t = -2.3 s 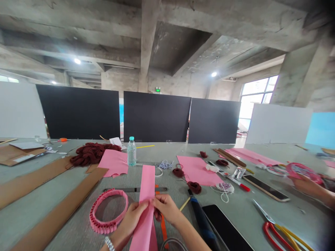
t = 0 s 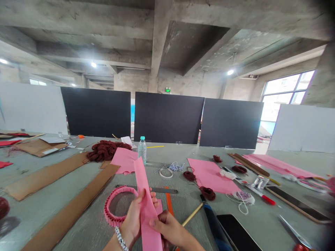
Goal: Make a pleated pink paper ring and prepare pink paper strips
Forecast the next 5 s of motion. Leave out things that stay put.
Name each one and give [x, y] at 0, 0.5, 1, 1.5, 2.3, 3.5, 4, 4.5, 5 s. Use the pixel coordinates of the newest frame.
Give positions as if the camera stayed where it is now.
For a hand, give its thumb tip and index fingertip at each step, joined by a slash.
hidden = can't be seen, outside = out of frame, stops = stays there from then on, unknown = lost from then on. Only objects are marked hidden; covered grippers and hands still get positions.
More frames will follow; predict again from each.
creased pink paper sheet: [148, 206] [148, 205] [143, 206] [142, 205] [165, 208] [164, 208] [156, 200] [156, 204] [155, 198]
left hand: [148, 188]/[152, 193] [150, 189]/[153, 193] [145, 187]/[144, 190] [145, 186]/[145, 189] [169, 216]/[179, 230] [162, 200]/[175, 217] [158, 196]/[162, 194] [156, 192]/[160, 197] unknown
right hand: [152, 220]/[158, 236] [150, 223]/[158, 237] [149, 230]/[162, 243] [154, 244]/outside [161, 203]/[161, 209] unknown

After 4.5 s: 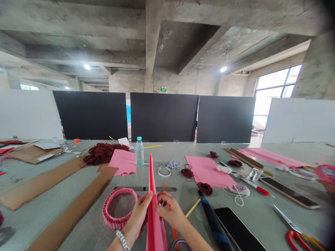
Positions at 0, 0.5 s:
right hand: [156, 205]/[159, 207] [164, 193]/[165, 198]

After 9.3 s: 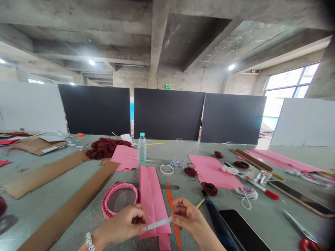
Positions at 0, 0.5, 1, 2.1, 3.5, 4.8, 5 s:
white double-sided tape strip: [159, 224] [162, 219] [166, 221] [157, 221] [156, 226] stops
left hand: [147, 227]/[148, 229] [147, 218]/[149, 222] [150, 220]/[152, 224] [143, 219]/[145, 224] [140, 223]/[144, 228] [143, 228]/[143, 231] [143, 226]/[140, 236]
right hand: [172, 216]/[174, 205] [173, 203]/[171, 201] [183, 207]/[181, 205] [173, 218]/[169, 208] [173, 221]/[166, 213] [172, 223]/[172, 216] [174, 211]/[172, 212]

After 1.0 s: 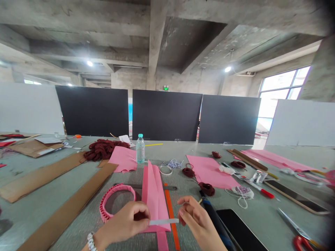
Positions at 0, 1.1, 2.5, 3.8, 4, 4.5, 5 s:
white double-sided tape strip: [164, 222] [155, 222] [154, 227] [155, 228] [155, 228] [151, 227] [151, 227]
pale yellow glue stick: [200, 202] [200, 202] [200, 202] [194, 205] [192, 202] [184, 199] [184, 199]
left hand: [148, 221]/[150, 225] [141, 220]/[143, 225] [138, 224]/[142, 230] [141, 229]/[141, 232] [141, 228]/[138, 237] [141, 210]/[139, 222] [145, 232]/[159, 234]
right hand: [181, 207]/[179, 206] [171, 219]/[167, 209] [171, 222]/[164, 214] [170, 224]/[170, 217] [172, 211]/[171, 212] [164, 220]/[169, 220] [166, 223]/[165, 211]

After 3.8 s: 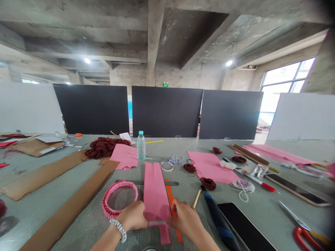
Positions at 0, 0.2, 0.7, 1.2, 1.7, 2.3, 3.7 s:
creased pink paper sheet: [156, 192] [156, 192] [156, 192] [156, 192] [156, 192] [156, 192] [157, 185]
white double-sided tape strip: [158, 222] [158, 223] [153, 222] [153, 222] [153, 222] [153, 222] [164, 208]
pale yellow glue stick: [196, 200] [195, 197] [186, 194] stops
left hand: [144, 224]/[144, 227] [144, 223]/[141, 232] [143, 206]/[141, 217] [148, 226]/[162, 228] [135, 217]/[146, 225] [137, 208]/[143, 212] [151, 212]/[160, 214]
right hand: [172, 219]/[172, 212] [174, 207]/[172, 208] [166, 215]/[171, 215] [168, 218]/[167, 206] [166, 216]/[165, 208] [167, 218]/[165, 202] [172, 200]/[177, 190]

